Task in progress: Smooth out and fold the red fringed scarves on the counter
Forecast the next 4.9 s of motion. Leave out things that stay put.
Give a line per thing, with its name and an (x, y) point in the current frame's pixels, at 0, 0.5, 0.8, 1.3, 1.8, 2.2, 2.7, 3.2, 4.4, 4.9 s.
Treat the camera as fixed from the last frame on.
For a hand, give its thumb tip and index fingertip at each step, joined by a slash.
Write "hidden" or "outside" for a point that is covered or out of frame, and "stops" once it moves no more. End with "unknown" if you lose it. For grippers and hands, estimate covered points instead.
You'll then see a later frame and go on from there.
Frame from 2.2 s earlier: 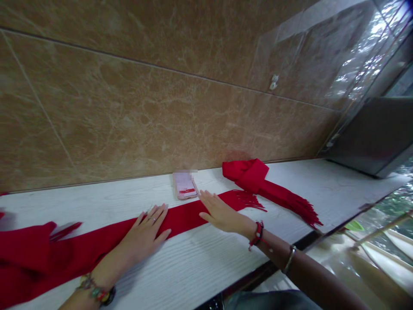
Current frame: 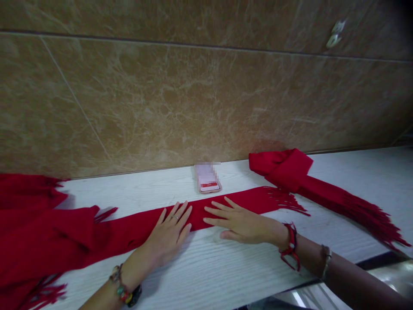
red fringed scarf: (197, 214) (191, 216) (192, 216) (193, 214) (194, 214) (188, 216) (203, 211) (199, 213) stops
left hand: (190, 227)/(192, 209) (188, 229)/(180, 207) (176, 221)/(173, 204) (170, 221)/(167, 204) (169, 220)/(169, 203) (173, 223)/(173, 206) (188, 230)/(199, 218) (186, 229)/(194, 225) (178, 231)/(187, 232) (183, 228)/(184, 234)
right hand: (220, 234)/(205, 216) (215, 233)/(204, 215) (215, 225)/(208, 205) (233, 212)/(225, 198) (231, 206)/(225, 191) (236, 200)/(231, 190) (227, 219)/(217, 210) (212, 225)/(211, 225) (228, 228)/(225, 230) (237, 217)/(234, 218)

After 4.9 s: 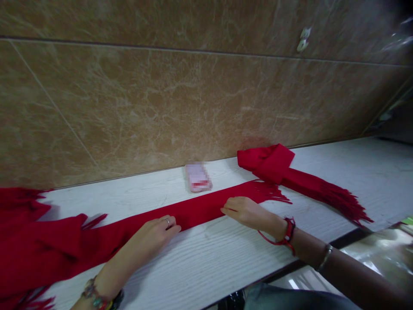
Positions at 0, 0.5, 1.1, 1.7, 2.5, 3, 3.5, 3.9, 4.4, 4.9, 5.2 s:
red fringed scarf: (190, 213) (192, 212) (199, 209) (194, 211) (173, 218) (182, 211) (205, 189) (229, 195) (227, 205) (214, 201) (212, 208)
left hand: (175, 228)/(176, 234) (172, 230)/(179, 234) (187, 225)/(191, 211) (178, 226)/(184, 212) (185, 206)/(185, 207) (190, 199)/(193, 196) (224, 169)/(227, 165) (249, 174)/(254, 173) (247, 189)/(245, 182) (194, 212)/(204, 210) (187, 222)/(201, 220)
right hand: (227, 213)/(224, 214) (234, 211)/(229, 212) (233, 216)/(223, 205) (248, 208)/(245, 192) (195, 227)/(187, 224) (203, 220)/(201, 222) (245, 187)/(234, 175) (270, 189)/(258, 180) (268, 192)/(259, 190) (262, 193)/(255, 192) (264, 197)/(257, 197)

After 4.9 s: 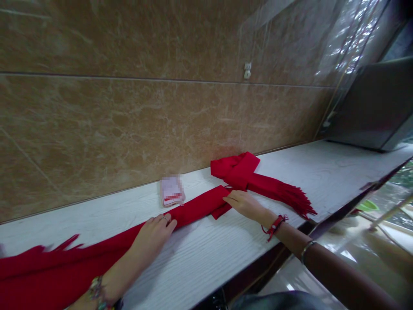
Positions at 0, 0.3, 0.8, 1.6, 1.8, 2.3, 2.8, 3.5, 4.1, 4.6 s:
red fringed scarf: (184, 214) (182, 222) (177, 209) (183, 231) (188, 227) (175, 216) (165, 221) (161, 224) (132, 240) (124, 243)
left hand: (162, 229)/(175, 225) (155, 241)/(172, 236) (149, 223)/(161, 223) (166, 257)/(179, 248) (177, 249)/(186, 242) (160, 235)/(169, 230) (140, 241)/(151, 242) (138, 249)/(152, 231) (97, 275)/(109, 255) (71, 270)/(87, 258)
right hand: (229, 201)/(224, 201) (230, 204)/(225, 205) (231, 197)/(226, 197) (236, 207)/(230, 206) (233, 214)/(220, 210) (220, 207)/(210, 203) (206, 216)/(197, 212) (207, 218)/(200, 213) (173, 234)/(165, 233) (174, 232)/(166, 232)

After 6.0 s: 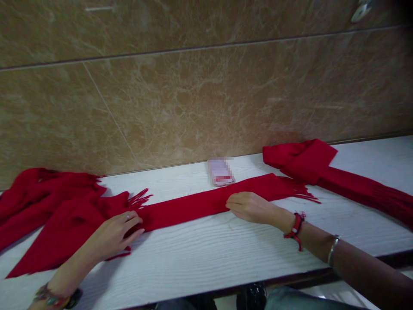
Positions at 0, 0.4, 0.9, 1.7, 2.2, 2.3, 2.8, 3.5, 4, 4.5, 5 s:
red fringed scarf: (181, 208) (200, 203) (197, 204) (197, 204) (203, 204) (203, 203) (215, 199) stops
left hand: (142, 227)/(144, 223) (192, 214)/(195, 214) (179, 212)/(187, 214) (186, 212)/(191, 212) (191, 214)/(193, 199) (189, 214)/(191, 199) (205, 219)/(213, 204) (202, 215)/(210, 211) (196, 208)/(205, 206) (198, 209)/(204, 209) (199, 210)/(201, 214)
right hand: (230, 209)/(225, 207) (230, 205)/(220, 202) (232, 206)/(220, 204) (228, 214)/(217, 202) (232, 223)/(223, 201) (233, 220)/(227, 197) (248, 199)/(241, 186) (247, 206)/(239, 202) (241, 205)/(238, 202) (245, 201)/(248, 205) (244, 203)/(247, 207)

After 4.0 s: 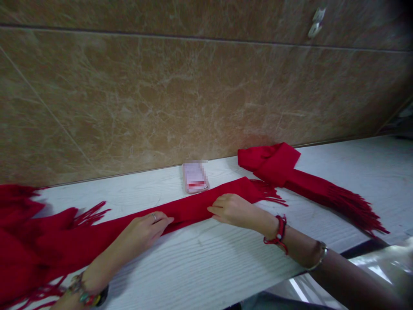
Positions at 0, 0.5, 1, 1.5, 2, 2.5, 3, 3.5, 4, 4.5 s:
red fringed scarf: (184, 212) (182, 212) (183, 213) (185, 212) (181, 214) (181, 213) (180, 213) (181, 214) (180, 214) (172, 217)
left hand: (162, 224)/(174, 220) (164, 226)/(172, 225) (165, 228)/(169, 230) (174, 225)/(179, 208) (181, 232)/(180, 209) (170, 226)/(169, 207) (167, 224)/(162, 205) (167, 224)/(161, 205) (168, 223)/(162, 203) (171, 225)/(165, 206)
right hand: (213, 216)/(211, 213) (217, 212)/(221, 216) (216, 213)/(220, 218) (208, 222)/(200, 202) (194, 246)/(183, 221) (203, 222)/(199, 201) (203, 221)/(197, 199) (206, 221)/(201, 199) (200, 225)/(195, 200) (182, 234)/(178, 208)

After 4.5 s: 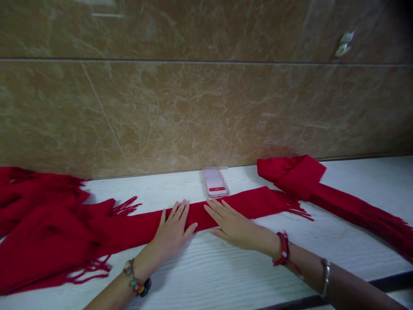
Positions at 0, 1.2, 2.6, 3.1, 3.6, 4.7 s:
red fringed scarf: (197, 215) (192, 216) (173, 218) (204, 189) (238, 197) (221, 200)
left hand: (195, 223)/(189, 205) (181, 220)/(177, 202) (188, 206)/(185, 207) (228, 163)/(229, 163) (269, 176)/(271, 177) (211, 212)/(216, 207)
right hand: (208, 232)/(203, 208) (203, 246)/(198, 220) (189, 225)/(188, 225) (247, 184)/(238, 179) (287, 195)/(275, 188) (279, 198)/(269, 194)

